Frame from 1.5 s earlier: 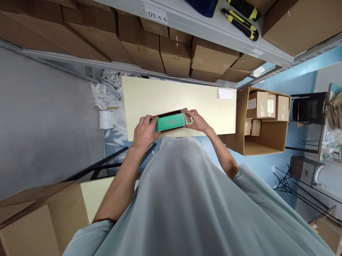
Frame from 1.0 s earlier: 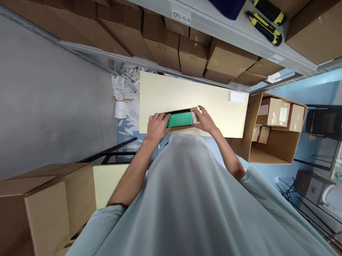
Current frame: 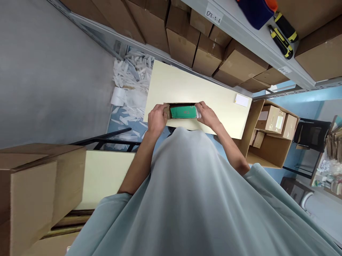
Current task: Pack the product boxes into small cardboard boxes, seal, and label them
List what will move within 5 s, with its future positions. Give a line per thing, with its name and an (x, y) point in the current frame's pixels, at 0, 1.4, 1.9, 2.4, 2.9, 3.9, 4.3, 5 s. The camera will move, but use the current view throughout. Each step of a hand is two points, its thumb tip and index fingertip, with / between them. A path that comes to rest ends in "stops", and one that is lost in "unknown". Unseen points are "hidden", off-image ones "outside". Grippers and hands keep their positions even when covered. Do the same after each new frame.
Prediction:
green product box: (184, 112) (182, 111) (181, 110) (204, 103) (177, 86) (171, 91) stops
small narrow cardboard box: (182, 112) (183, 112) (182, 111) (180, 109) (180, 109) (180, 110) (180, 113) (130, 113)
left hand: (164, 113)/(169, 107) (168, 116)/(169, 101) (165, 115)/(169, 100) (167, 110)/(166, 96) (162, 92)/(167, 78) (162, 91)/(152, 86) (165, 120)/(164, 122) (54, 122)/(29, 121)
right hand: (200, 117)/(194, 106) (192, 118)/(188, 106) (191, 116)/(188, 105) (218, 115)/(220, 101) (190, 94)/(187, 79) (194, 108)/(198, 106) (194, 112)/(199, 116) (106, 87)/(110, 88)

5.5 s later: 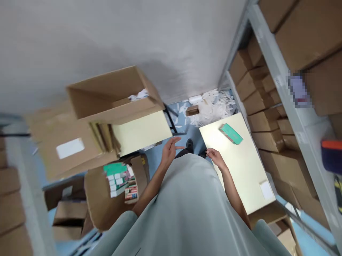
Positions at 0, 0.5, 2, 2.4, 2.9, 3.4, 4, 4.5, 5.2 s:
cardboard box with white label: (68, 144) (68, 144) outside (137, 146) (218, 174) (242, 177) (246, 181) (244, 179) (239, 176)
left hand: (177, 140)/(179, 138) (105, 175)/(103, 169) unknown
right hand: (206, 150)/(206, 151) (150, 162)/(152, 160) (25, 187)/(52, 181) (161, 164)/(182, 153) (236, 206)/(237, 202) (245, 207)/(247, 198) (244, 199)/(248, 195) (240, 200)/(243, 195) (250, 193)/(249, 191)

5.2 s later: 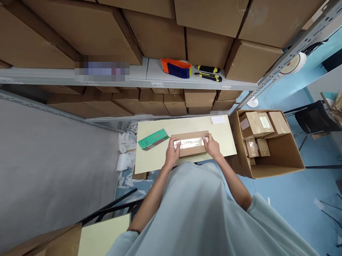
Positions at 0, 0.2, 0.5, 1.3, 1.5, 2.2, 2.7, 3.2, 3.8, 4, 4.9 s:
cardboard box with white label: (190, 144) (190, 139) (190, 143) (187, 132) (186, 135) (189, 132) (186, 131) stops
orange and blue tape dispenser: (176, 68) (176, 68) (176, 68) (176, 68) (176, 68) (176, 68) (176, 68) (170, 67) (185, 113) (186, 119) (185, 137)
left hand: (178, 142)/(178, 140) (179, 135)/(178, 134) (177, 140)/(177, 138) (177, 130)/(177, 128) (176, 132)/(177, 131) (177, 128)/(178, 128) (176, 115)/(176, 113) (164, 79)/(166, 74) (178, 125)/(179, 124) (177, 130)/(177, 128) (167, 132)/(171, 138)
right hand: (204, 139)/(205, 137) (203, 132)/(204, 132) (204, 138)/(204, 137) (202, 128)/(204, 129) (203, 133)/(204, 134) (203, 128)/(204, 129) (194, 111)/(195, 108) (174, 73)/(175, 69) (178, 118)/(182, 117) (179, 125)/(182, 123) (192, 145)/(195, 142)

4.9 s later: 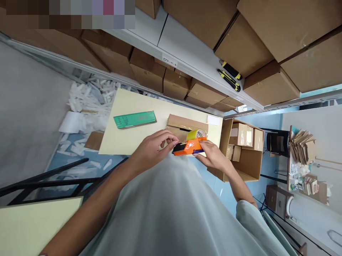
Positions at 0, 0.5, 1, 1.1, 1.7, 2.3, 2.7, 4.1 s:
orange and blue tape dispenser: (190, 145) (199, 147) (199, 132) (199, 131) (200, 133) (228, 135) (221, 135) (201, 55)
left hand: (177, 141)/(176, 144) (160, 131)/(156, 134) (162, 122)/(156, 125) (163, 123)/(159, 126) (185, 144)/(184, 116) (186, 141)/(186, 119) (186, 141)/(184, 119) (184, 140)/(180, 123)
right hand: (194, 154)/(196, 151) (199, 152)/(205, 151) (198, 136)/(207, 137) (197, 135)/(206, 136) (196, 137)/(206, 136) (225, 139)/(230, 140) (213, 136)/(215, 134) (200, 136)/(206, 129)

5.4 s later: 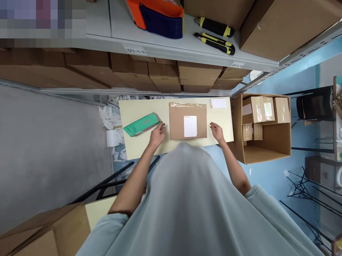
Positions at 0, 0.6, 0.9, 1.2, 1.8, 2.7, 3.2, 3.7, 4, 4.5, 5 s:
cardboard box with white label: (188, 121) (183, 119) (182, 128) (181, 131) (126, 188) outside outside outside outside outside outside
crumpled paper wad: hidden hidden hidden hidden hidden (10, 245) (10, 245) (41, 221) (27, 221) (122, 188) (122, 188)
left hand: (165, 128)/(166, 123) (159, 127)/(162, 129) (170, 134)/(162, 130) (155, 138)/(153, 139) (107, 222)/(107, 220) outside outside outside outside outside outside
right hand: (211, 125)/(208, 124) (210, 125)/(204, 127) (198, 130)/(202, 128) (208, 128)/(212, 134) (151, 163)/(162, 161) outside/(63, 255) outside outside outside outside unknown

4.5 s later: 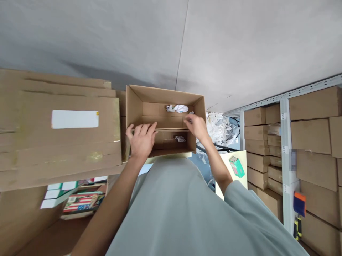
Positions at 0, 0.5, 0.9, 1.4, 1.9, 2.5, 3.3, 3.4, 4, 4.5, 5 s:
cardboard box with white label: (171, 142) (170, 141) (170, 141) (171, 141) (171, 142) (169, 143) (183, 155) (212, 166) (246, 205) (247, 201) (253, 205)
crumpled paper wad: (191, 114) (189, 126) (187, 133) (161, 143) stops
crumpled paper wad: (189, 124) (189, 124) (189, 124) (189, 124) (180, 137) (176, 143) stops
left hand: (156, 131)/(158, 123) (155, 130)/(158, 123) (155, 131)/(158, 122) (155, 130)/(157, 123) (156, 130)/(157, 123) (156, 132)/(158, 123) (158, 158)/(156, 158) (194, 163)/(191, 162) (242, 193)/(240, 192) (242, 177)/(242, 170) (239, 169)/(241, 166)

